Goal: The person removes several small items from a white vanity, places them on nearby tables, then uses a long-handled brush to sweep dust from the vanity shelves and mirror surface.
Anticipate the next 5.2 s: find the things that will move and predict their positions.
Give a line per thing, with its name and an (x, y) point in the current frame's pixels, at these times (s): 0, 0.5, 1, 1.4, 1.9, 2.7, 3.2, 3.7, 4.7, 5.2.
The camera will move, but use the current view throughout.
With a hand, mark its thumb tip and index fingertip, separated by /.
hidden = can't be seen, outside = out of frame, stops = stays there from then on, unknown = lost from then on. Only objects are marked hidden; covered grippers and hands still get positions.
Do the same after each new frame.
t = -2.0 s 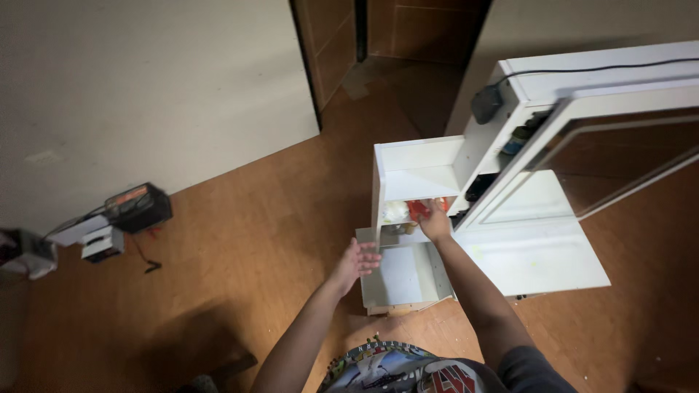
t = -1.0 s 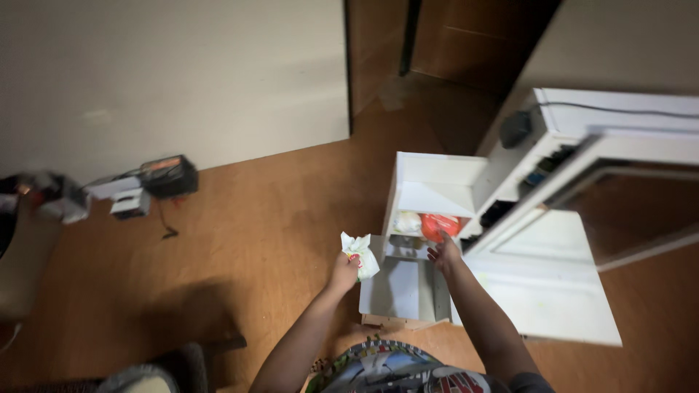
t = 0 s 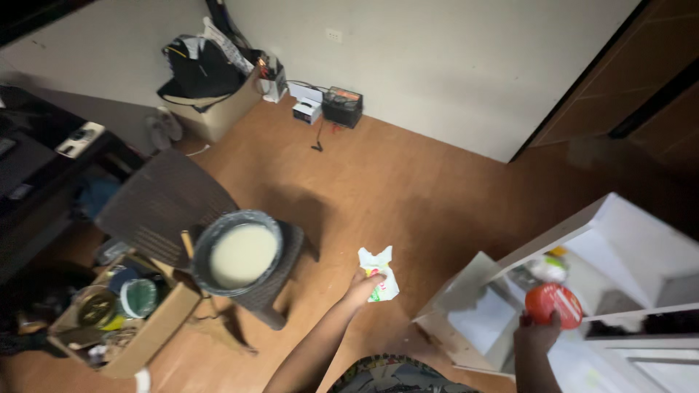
white and green soft packet: (379, 274) (231, 272) (70, 357) outside outside outside outside outside outside outside
round orange tub: (554, 306) (282, 246) (125, 315) (24, 370) outside outside outside outside outside outside
left hand: (384, 276)/(379, 263) (249, 269)/(253, 262) (121, 327)/(123, 324) (35, 380)/(30, 387) outside outside outside outside outside outside
right hand: (564, 306)/(554, 301) (300, 244)/(296, 244) (154, 301)/(153, 307) (60, 353)/(57, 367) outside outside outside outside outside outside

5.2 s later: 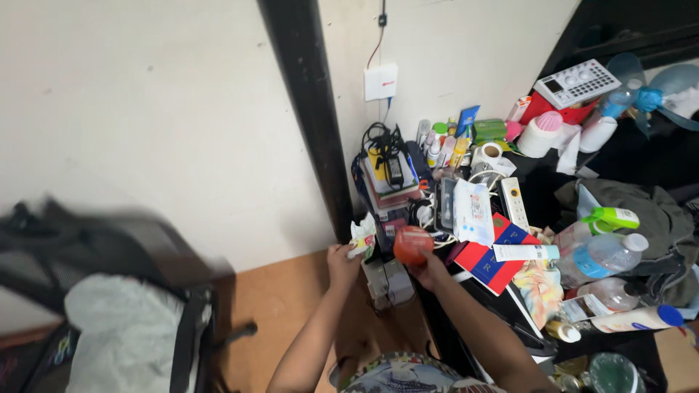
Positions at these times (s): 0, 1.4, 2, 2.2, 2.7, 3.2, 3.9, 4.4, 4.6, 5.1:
white and green soft packet: (363, 238) (386, 203) (449, 296) (449, 296) hidden hidden hidden hidden hidden hidden
round orange tub: (413, 246) (507, 246) (507, 246) (507, 246) hidden hidden hidden hidden hidden hidden
left hand: (361, 253)/(353, 245) (387, 250)/(389, 222) (465, 331)/(458, 309) outside outside outside unknown
right hand: (419, 242)/(412, 242) (407, 195)/(416, 190) outside outside outside outside unknown

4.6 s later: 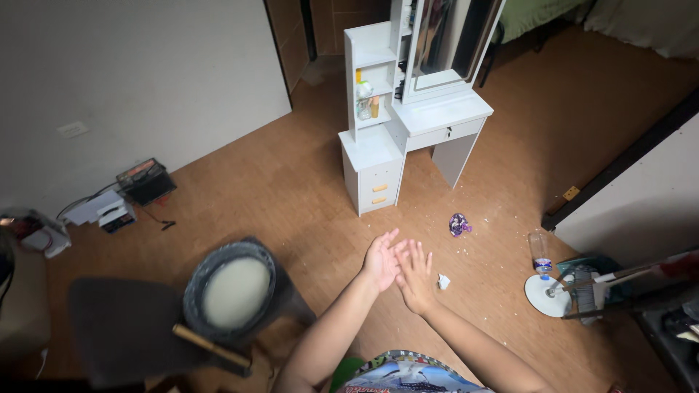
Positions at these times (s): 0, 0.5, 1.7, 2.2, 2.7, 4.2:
clear bag of white cotton with green label: (364, 90) (364, 90) (365, 88) (371, 92) (360, 118) (362, 114)
yellow tube: (358, 76) (358, 76) (358, 76) hidden hidden (354, 104)
left hand: (384, 235)/(397, 232) (363, 150)/(367, 163) (352, 108)/(353, 105) (360, 109)/(353, 97) (355, 107)/(356, 108) (359, 103)/(358, 105)
right hand: (396, 275)/(399, 249) (389, 178)/(385, 184) (360, 101)/(363, 85) (370, 105)/(371, 94) (369, 105)/(364, 107) (368, 117)/(371, 116)

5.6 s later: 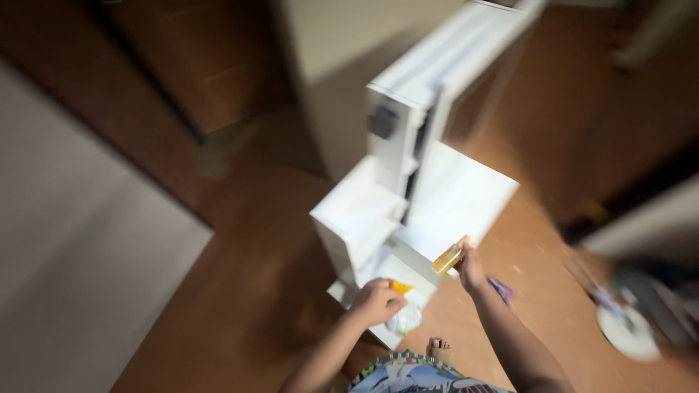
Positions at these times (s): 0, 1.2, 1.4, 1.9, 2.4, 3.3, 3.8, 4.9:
clear bag of white cotton with green label: (403, 317) outside outside outside outside hidden hidden hidden
yellow tube: (400, 287) outside outside outside hidden hidden hidden hidden
amber bottle with peach cap: (450, 258) outside outside outside hidden hidden hidden hidden
left hand: (404, 304)/(401, 301) outside outside outside outside unknown
right hand: (465, 238)/(454, 242) outside outside outside outside unknown

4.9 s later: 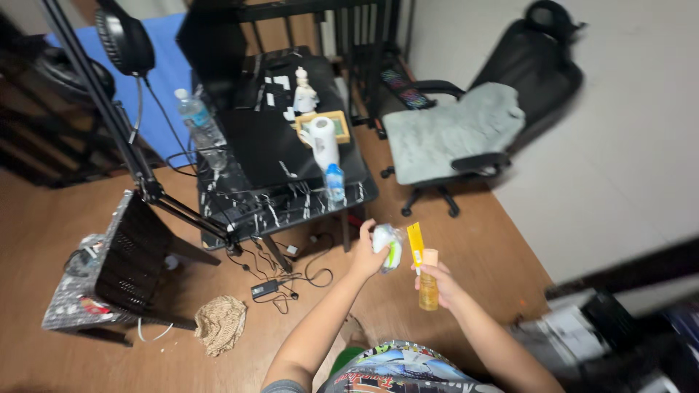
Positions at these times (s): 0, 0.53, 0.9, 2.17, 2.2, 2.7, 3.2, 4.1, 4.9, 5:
clear bag of white cotton with green label: (387, 245) (347, 195) (326, 162) (329, 175) (331, 176) (317, 175) (317, 183) hidden hidden hidden
yellow tube: (416, 245) (357, 190) (335, 166) (337, 172) (339, 173) (335, 175) (324, 180) hidden hidden hidden
amber bottle with peach cap: (429, 281) (375, 219) (366, 180) (322, 163) (322, 163) (322, 163) (322, 163) hidden hidden hidden
left hand: (387, 246)/(375, 224) (356, 196)/(351, 186) (335, 171)/(328, 164) (341, 175)/(332, 172) (343, 175)/(334, 172) (338, 187)/(318, 167) (336, 199)/(325, 182) (257, 303)/(232, 314) outside outside
right hand: (423, 267)/(417, 263) (363, 217)/(364, 197) (355, 166)/(356, 167) (343, 184)/(338, 166) (342, 183)/(338, 166) (331, 178)/(329, 175) (323, 187)/(321, 179) (250, 317)/(253, 329) outside outside

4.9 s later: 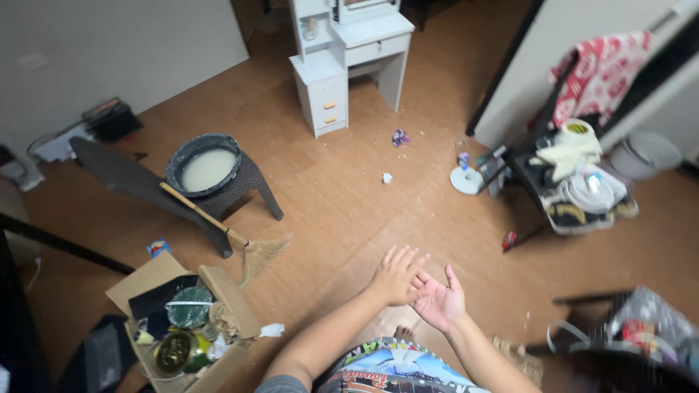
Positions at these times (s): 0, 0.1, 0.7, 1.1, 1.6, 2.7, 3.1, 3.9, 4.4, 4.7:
left hand: (426, 290)/(425, 254) (419, 264)/(415, 229) (358, 167)/(375, 173) (328, 114)/(351, 118) (317, 74)/(324, 78) (281, 29)/(279, 30) (281, 31)/(280, 31) (290, 39)/(290, 41) stops
right hand: (448, 263)/(406, 263) (444, 243)/(411, 242) (379, 180)/(372, 160) (339, 141)/(334, 118) (321, 100)/(315, 75) (301, 44)/(302, 47) (303, 36)/(306, 38) (294, 42)/(303, 36) (300, 38)/(301, 36) (300, 36)/(302, 34)

